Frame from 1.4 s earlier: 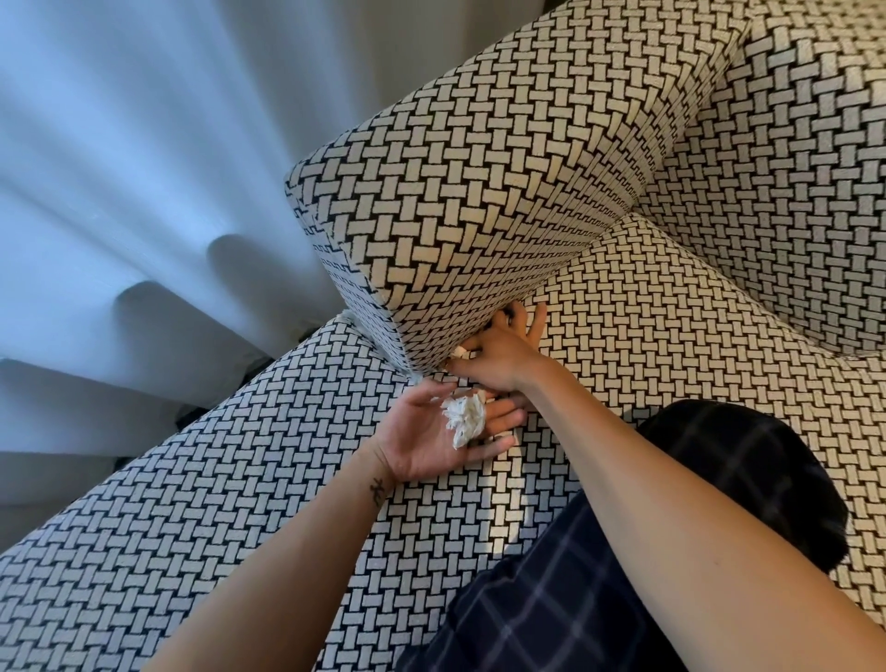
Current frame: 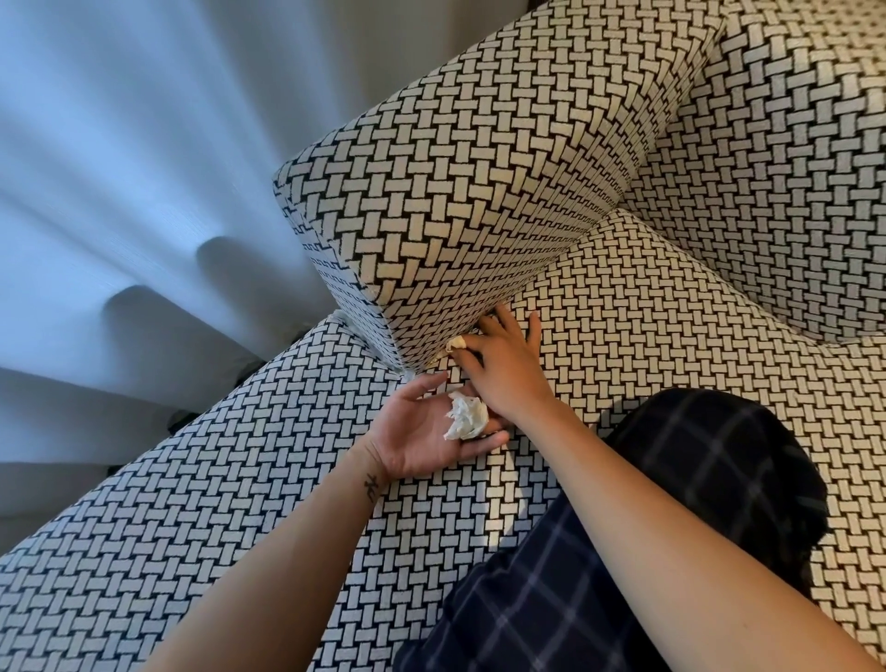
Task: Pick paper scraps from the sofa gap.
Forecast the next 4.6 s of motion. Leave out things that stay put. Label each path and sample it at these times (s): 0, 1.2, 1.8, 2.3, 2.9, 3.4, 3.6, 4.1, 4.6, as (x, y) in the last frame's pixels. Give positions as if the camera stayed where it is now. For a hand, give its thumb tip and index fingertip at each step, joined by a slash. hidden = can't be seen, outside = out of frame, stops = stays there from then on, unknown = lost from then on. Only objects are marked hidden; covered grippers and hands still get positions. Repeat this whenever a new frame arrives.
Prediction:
crumpled white paper scraps: (467, 416) (460, 417) (444, 437) (424, 447) (415, 434) (418, 437) (419, 433) (411, 433) (419, 431)
left hand: (466, 382)/(500, 399) (471, 393)/(494, 396) (461, 431)/(483, 409) (430, 442)/(460, 423) (419, 424)/(448, 414) (422, 432)/(460, 421) (423, 430)/(459, 412) (419, 408)/(452, 414) (423, 422)/(452, 409)
right hand: (454, 345)/(449, 343) (480, 413)/(447, 351) (480, 376)/(458, 351) (461, 378)/(454, 346) (407, 371)/(455, 340) (428, 361)/(437, 359) (434, 356)/(443, 361) (418, 424)/(418, 385) (448, 362)/(441, 356)

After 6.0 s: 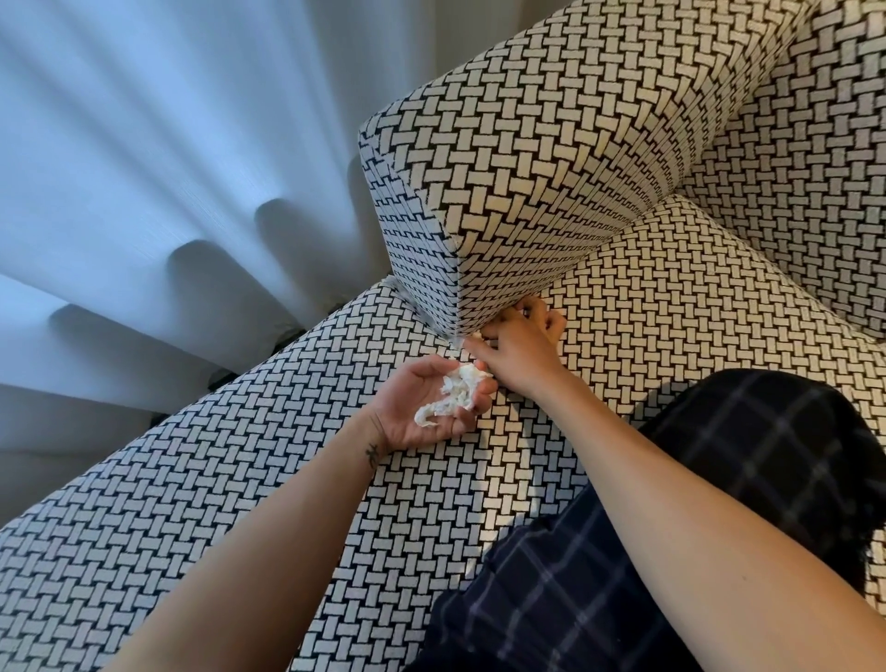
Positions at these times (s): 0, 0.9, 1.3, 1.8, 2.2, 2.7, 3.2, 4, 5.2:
left hand: (473, 375)/(493, 377) (460, 365)/(480, 374) (461, 364)/(486, 375) (464, 362)/(477, 376) (464, 356)/(486, 376) (464, 354)/(496, 379) (465, 350)/(496, 379) (455, 374)/(479, 372) (472, 383)/(488, 365)
right hand: (461, 335)/(476, 346) (453, 340)/(476, 346) (455, 341)/(473, 351) (453, 343)/(470, 325) (460, 345)/(467, 348) (476, 336)/(470, 330) (450, 387)/(451, 342) (460, 340)/(474, 338) (487, 330)/(488, 332)

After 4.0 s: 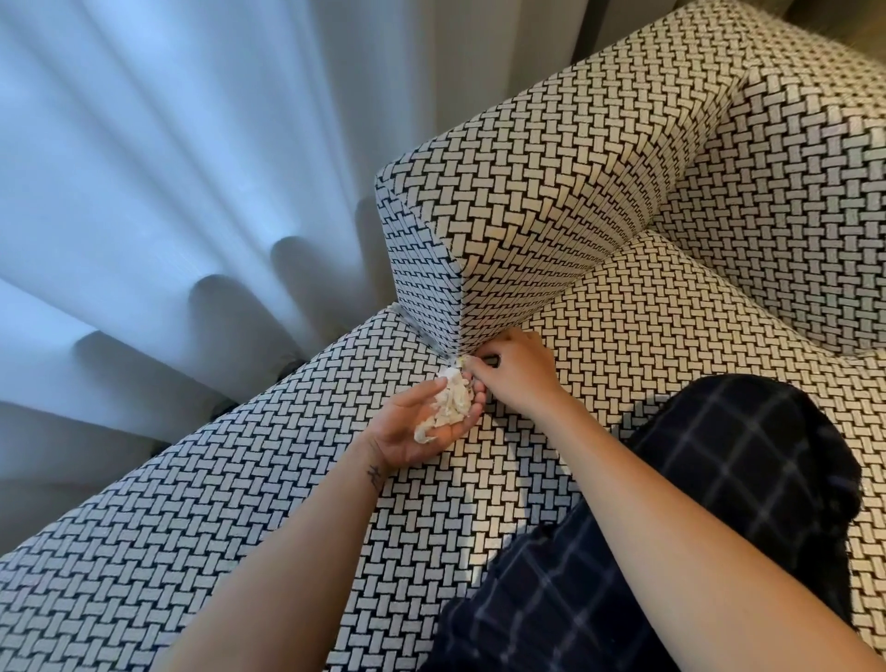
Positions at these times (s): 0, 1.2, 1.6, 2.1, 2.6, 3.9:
crumpled white paper scraps: (448, 403) (456, 407) (456, 405) (468, 413) (613, 351) outside
yellow and white wrapper: hidden (477, 355) (476, 357) (491, 379) (648, 324) outside
left hand: (459, 385)/(480, 386) (475, 395)/(488, 380) (470, 392)/(493, 383) (484, 400)/(500, 388) (646, 342)/(644, 330) outside
right hand: (462, 357)/(474, 357) (487, 348)/(487, 350) (501, 351)/(492, 359) (499, 386)/(518, 393) (669, 321)/(667, 318) outside

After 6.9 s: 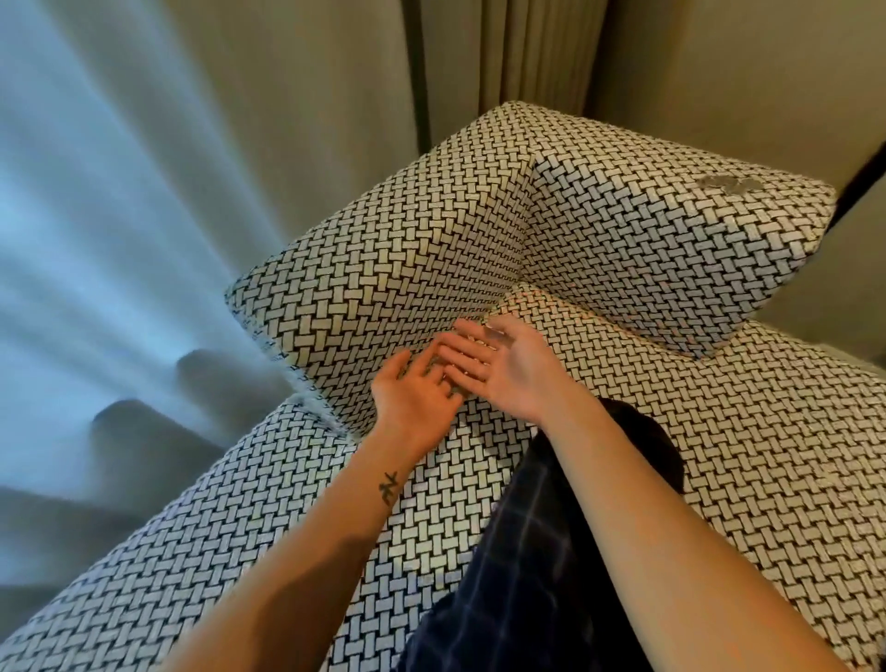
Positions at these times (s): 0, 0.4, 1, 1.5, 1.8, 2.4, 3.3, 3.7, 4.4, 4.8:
silver coin: hidden hidden (405, 439) (415, 418) (471, 360) (684, 203) (736, 177) (726, 180) (726, 180) hidden

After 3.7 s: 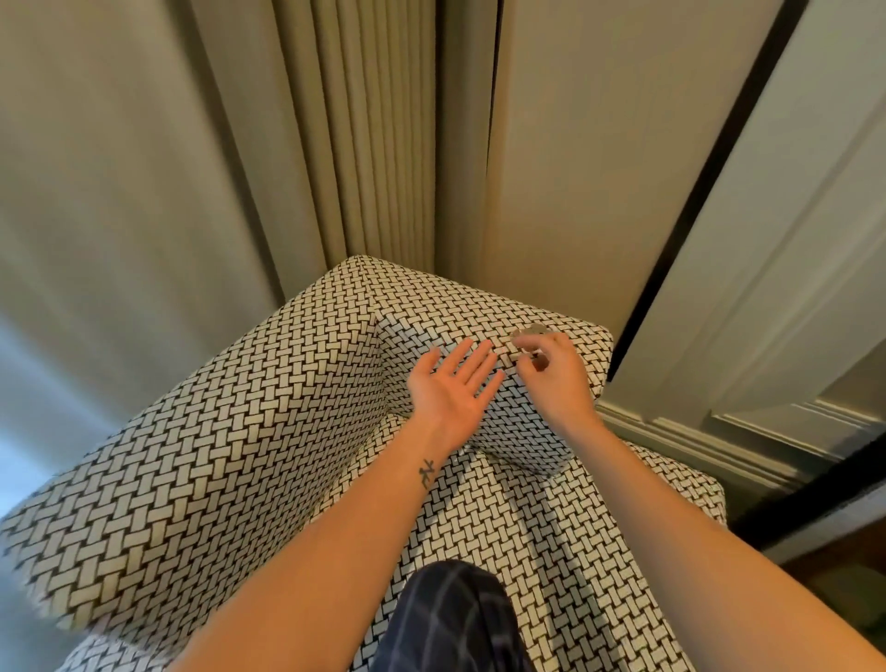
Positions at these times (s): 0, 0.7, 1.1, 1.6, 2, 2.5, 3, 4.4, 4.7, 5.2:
translucent white scrap: hidden hidden hidden (145, 668) (145, 668) outside outside outside outside outside
left hand: (443, 349)/(478, 344) (192, 639)/(247, 607) outside outside/(109, 659) outside/(122, 651) outside/(120, 659) outside/(124, 661) (34, 668)/(88, 628) (32, 667)/(52, 634) (25, 656)/(16, 643)
right hand: (521, 352)/(512, 338) (246, 615)/(236, 605) outside outside/(163, 661) (187, 667)/(175, 657) outside outside outside outside (105, 650)/(86, 618)

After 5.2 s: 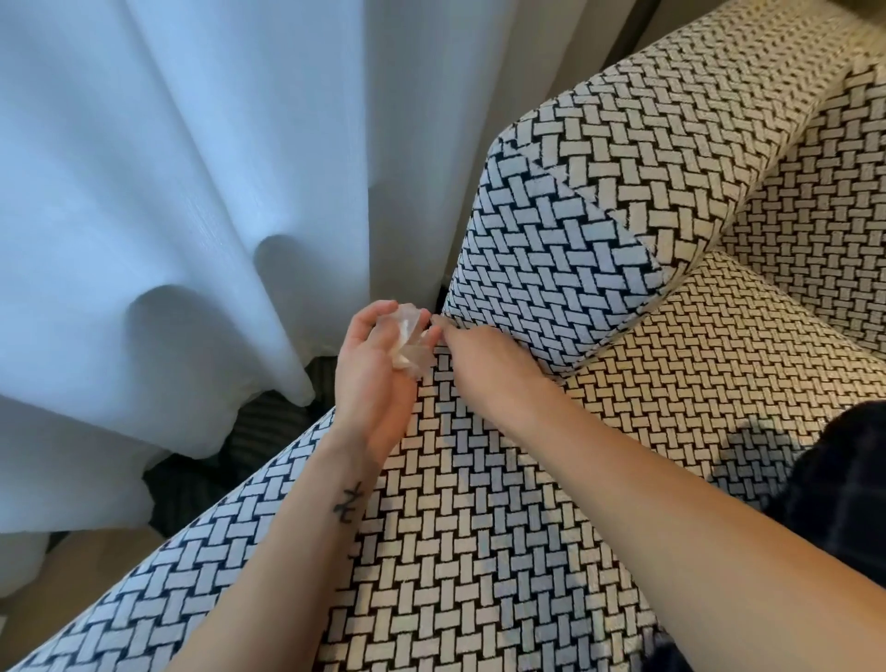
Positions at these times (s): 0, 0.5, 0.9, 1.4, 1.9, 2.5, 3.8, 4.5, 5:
translucent white scrap: (408, 341) (407, 345) (405, 349) (405, 349) (421, 358) (443, 369) (422, 360) (420, 359) (415, 356)
small white tissue wad: hidden hidden hidden hidden (479, 353) (424, 355) (407, 352) stops
left hand: (400, 324)/(403, 305) (396, 333)/(400, 311) (398, 331)/(400, 310) (387, 346)/(403, 310) (412, 360)/(430, 320) (402, 326)/(458, 311) (404, 341)/(421, 307) (402, 341)/(419, 307) (398, 339)/(414, 303)
right hand: (471, 350)/(435, 314) (466, 339)/(448, 316) (464, 336)/(449, 324) (469, 338)/(458, 326) (487, 359)/(480, 339) (442, 355)/(435, 364) (505, 378)/(478, 346) (475, 362)/(448, 324) (475, 357)/(445, 331)

